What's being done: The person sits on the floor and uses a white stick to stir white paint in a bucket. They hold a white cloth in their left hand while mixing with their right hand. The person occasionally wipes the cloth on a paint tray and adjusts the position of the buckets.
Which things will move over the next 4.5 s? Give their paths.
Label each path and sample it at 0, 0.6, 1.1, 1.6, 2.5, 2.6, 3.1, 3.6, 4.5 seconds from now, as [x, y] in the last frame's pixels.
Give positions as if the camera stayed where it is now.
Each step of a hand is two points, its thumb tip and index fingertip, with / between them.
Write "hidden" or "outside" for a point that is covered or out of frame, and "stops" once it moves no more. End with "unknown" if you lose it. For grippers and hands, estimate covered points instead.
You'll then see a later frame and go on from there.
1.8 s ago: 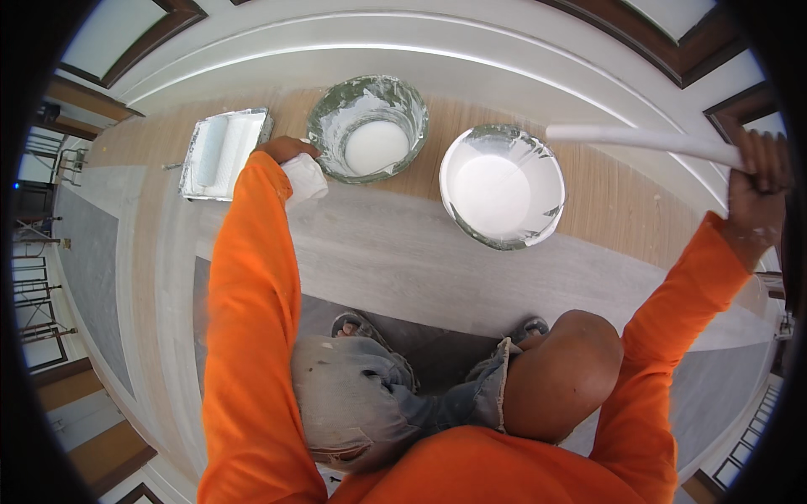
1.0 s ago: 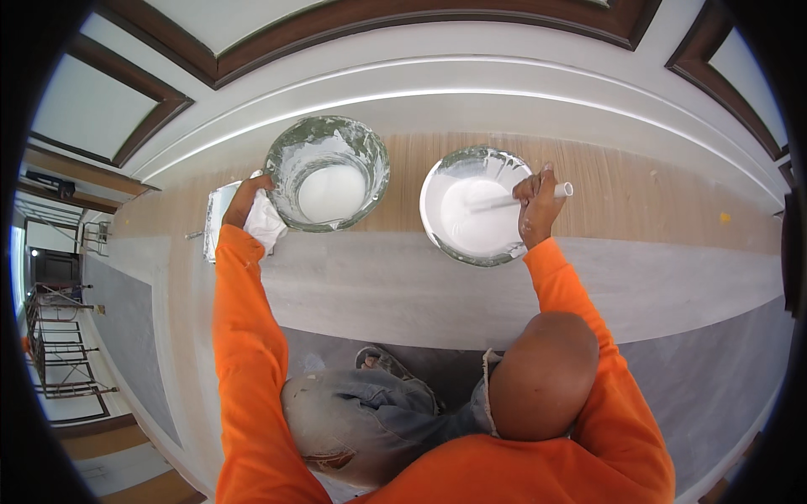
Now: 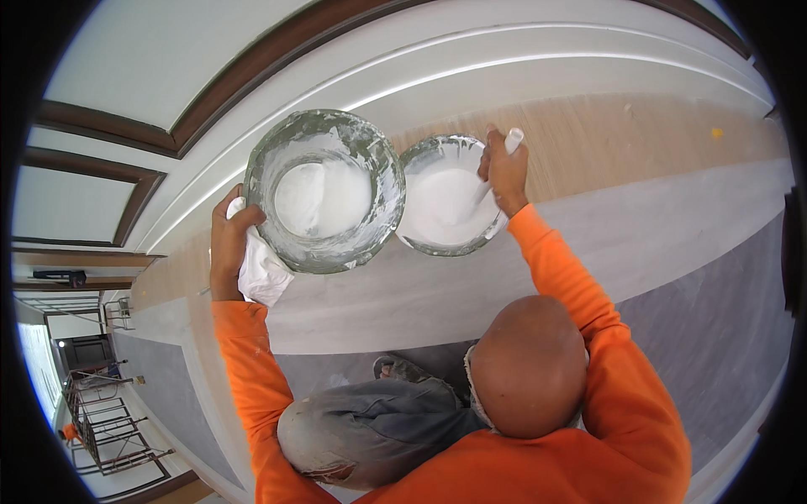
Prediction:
white stirring stick: [492, 176] [503, 168] [497, 171] [498, 172] [494, 157] [489, 146] [473, 147] [470, 164] [476, 163]
white cloth: [261, 266] [288, 260] [296, 255] [300, 253] [275, 275] [275, 275] [312, 276] [337, 269] [299, 332]
green paint-smeared bucket: [324, 192] [352, 186] [362, 178] [367, 175] [328, 192] [324, 194] [312, 202] [314, 207] [311, 212]
left hand: [258, 213]/[265, 196] [287, 197]/[278, 175] [299, 187]/[294, 178] [303, 185]/[293, 180] [266, 221]/[277, 203] [266, 231]/[278, 211] [290, 244]/[302, 232] [309, 245]/[315, 235] [284, 296]/[289, 298]
right hand: [492, 127]/[491, 154] [505, 118]/[498, 144] [498, 121]/[493, 147] [498, 124]/[496, 149] [485, 110]/[484, 138] [488, 104]/[484, 129] [477, 102]/[477, 124] [483, 110]/[487, 134] [480, 121]/[478, 142]

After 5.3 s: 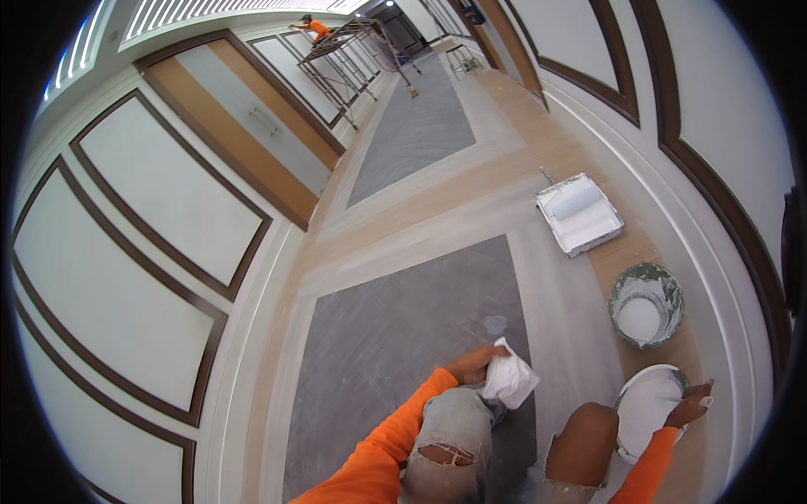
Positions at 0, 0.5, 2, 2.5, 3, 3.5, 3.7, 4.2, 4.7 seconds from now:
white stirring stick: [683, 403] [662, 403] [678, 433] [682, 424] [687, 412] [684, 403] [662, 425] [670, 425] [683, 430]
white cloth: [508, 377] [493, 393] [545, 262] [528, 260] [535, 263] [528, 261] [531, 263] [531, 264] [541, 265]
left hand: [510, 349]/[515, 349] [494, 370]/[491, 360] [512, 241]/[522, 237] [495, 241]/[505, 239] [504, 244]/[512, 242] [496, 243]/[506, 240] [495, 243]/[504, 240] [496, 243]/[506, 240] [510, 243]/[516, 236]
right hand: [711, 385]/[695, 397] [687, 396]/[681, 399] [708, 407]/[692, 421] [711, 403]/[696, 417] [715, 398]/[699, 410] [715, 388]/[699, 400] [690, 397]/[678, 414] [694, 396]/[680, 415] [709, 406]/[709, 399]

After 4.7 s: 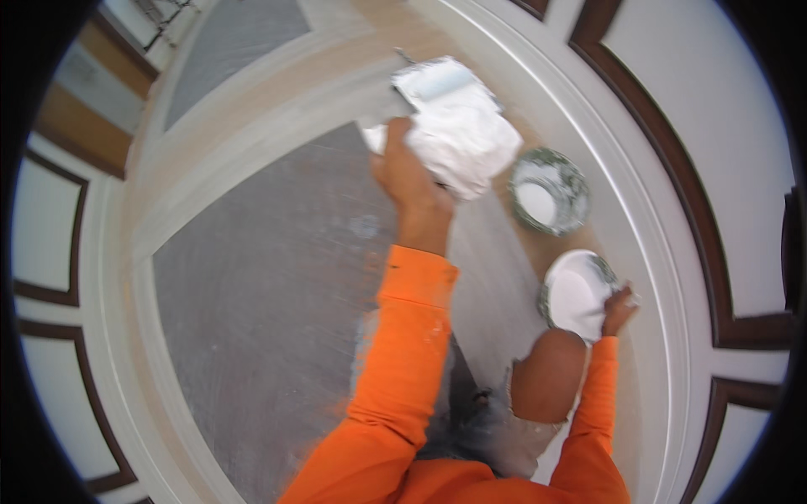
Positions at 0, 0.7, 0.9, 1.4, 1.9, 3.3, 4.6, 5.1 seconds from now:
white stirring stick: [608, 309] [608, 280] [601, 308] [603, 310] [611, 306] [619, 301] [615, 303] [615, 292]
white cloth: [459, 147] [455, 147] [468, 147] [458, 148] [453, 146] [416, 136] [415, 137] [429, 143]
left hand: [410, 117]/[412, 108] [405, 125]/[408, 124] [410, 126]/[412, 123] [405, 125]/[408, 124] [401, 124]/[406, 124] [374, 123]/[385, 113] [374, 124]/[390, 109] [383, 129]/[388, 127]
right hand: [630, 286]/[625, 279] [638, 266]/[622, 278] [629, 283]/[617, 282] [629, 281]/[615, 286] [630, 283]/[617, 293] [639, 285]/[626, 294] [638, 284]/[624, 294] [643, 278]/[628, 285]

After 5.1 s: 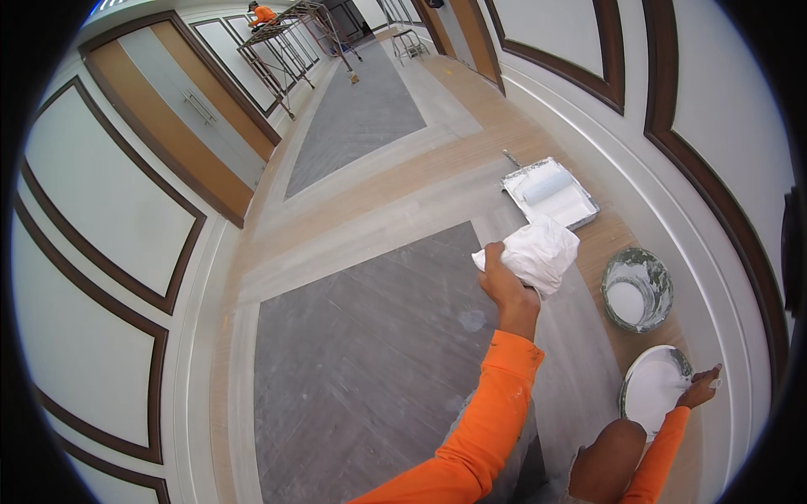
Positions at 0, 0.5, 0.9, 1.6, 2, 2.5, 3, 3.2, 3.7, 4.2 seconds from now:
white stirring stick: [691, 384] [685, 380] [692, 382] [670, 399] [673, 387] [668, 385] [667, 395] [691, 395] [703, 407] [692, 389]
white cloth: [538, 255] [550, 254] [546, 252] [553, 257] [549, 255] [547, 256] [549, 256] [546, 254] [565, 251] [542, 252]
left hand: [503, 242]/[507, 239] [513, 241]/[515, 239] [510, 240]/[514, 237] [514, 242]/[519, 239] [511, 243]/[516, 239] [511, 243]/[513, 240] [512, 241]/[516, 237] [510, 241]/[517, 235] [528, 236]/[534, 228] [516, 239]/[525, 227]
right hand: [718, 366]/[704, 375] [713, 363]/[700, 372] [717, 365]/[702, 374] [695, 374]/[684, 380] [702, 370]/[690, 376] [699, 368]/[688, 369] [698, 376]/[685, 385] [714, 378]/[704, 379] [720, 389]/[728, 387] [718, 373]/[705, 381]

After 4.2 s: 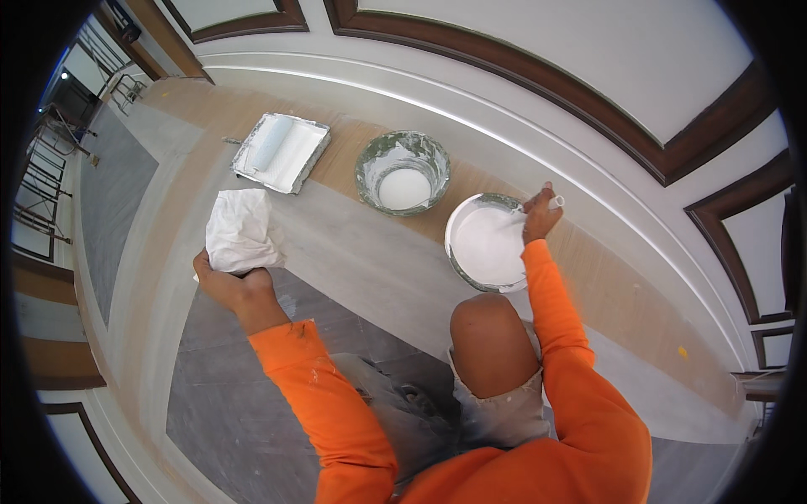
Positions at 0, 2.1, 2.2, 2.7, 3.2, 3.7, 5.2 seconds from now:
white stirring stick: [530, 215] [520, 234] [529, 224] [537, 219] [526, 209] [539, 209] [534, 212]
white cloth: [242, 232] [256, 209] [261, 213] [265, 221] [260, 222] [264, 215] [259, 225]
left hand: [207, 245]/[215, 223] [211, 224]/[220, 205] [222, 223]/[230, 209] [225, 234]/[235, 222] [222, 238]/[228, 229] [222, 228]/[230, 217] [218, 244]/[226, 219]
right hand: [549, 184]/[538, 200] [525, 206]/[534, 203] [548, 196]/[538, 207] [556, 187]/[546, 201] [543, 179]/[535, 194] [552, 183]/[547, 179] [555, 195]/[543, 184]

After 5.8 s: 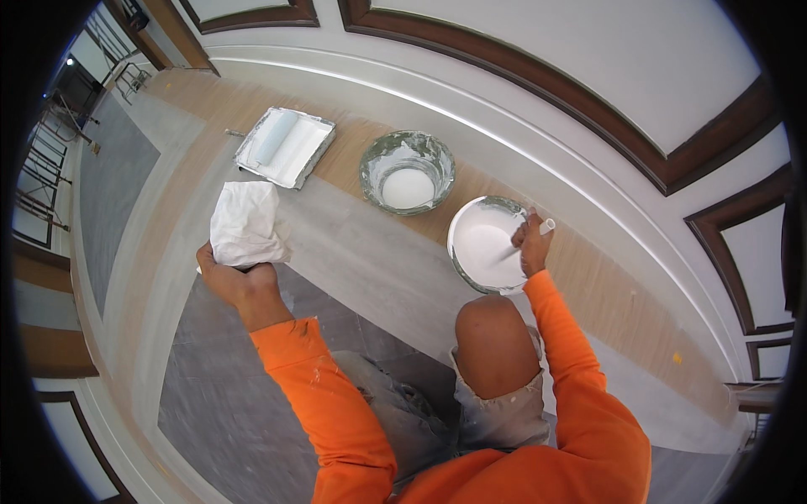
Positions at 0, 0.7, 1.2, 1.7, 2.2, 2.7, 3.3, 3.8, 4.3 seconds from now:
white stirring stick: [523, 243] [554, 233] [606, 205] [548, 212] [523, 245] [519, 255] [517, 249] [540, 253] [548, 244]
left hand: [210, 239]/[219, 218] [212, 240]/[221, 221] [209, 241]/[219, 219] [203, 245]/[212, 223] [197, 249]/[206, 228] unknown
right hand: [534, 208]/[528, 226] [588, 179]/[583, 205] [672, 134]/[666, 175] [568, 166]/[561, 185] [518, 239]/[522, 246] [516, 248]/[513, 251] [514, 241]/[512, 246] [538, 238]/[536, 240] [541, 233]/[540, 234]

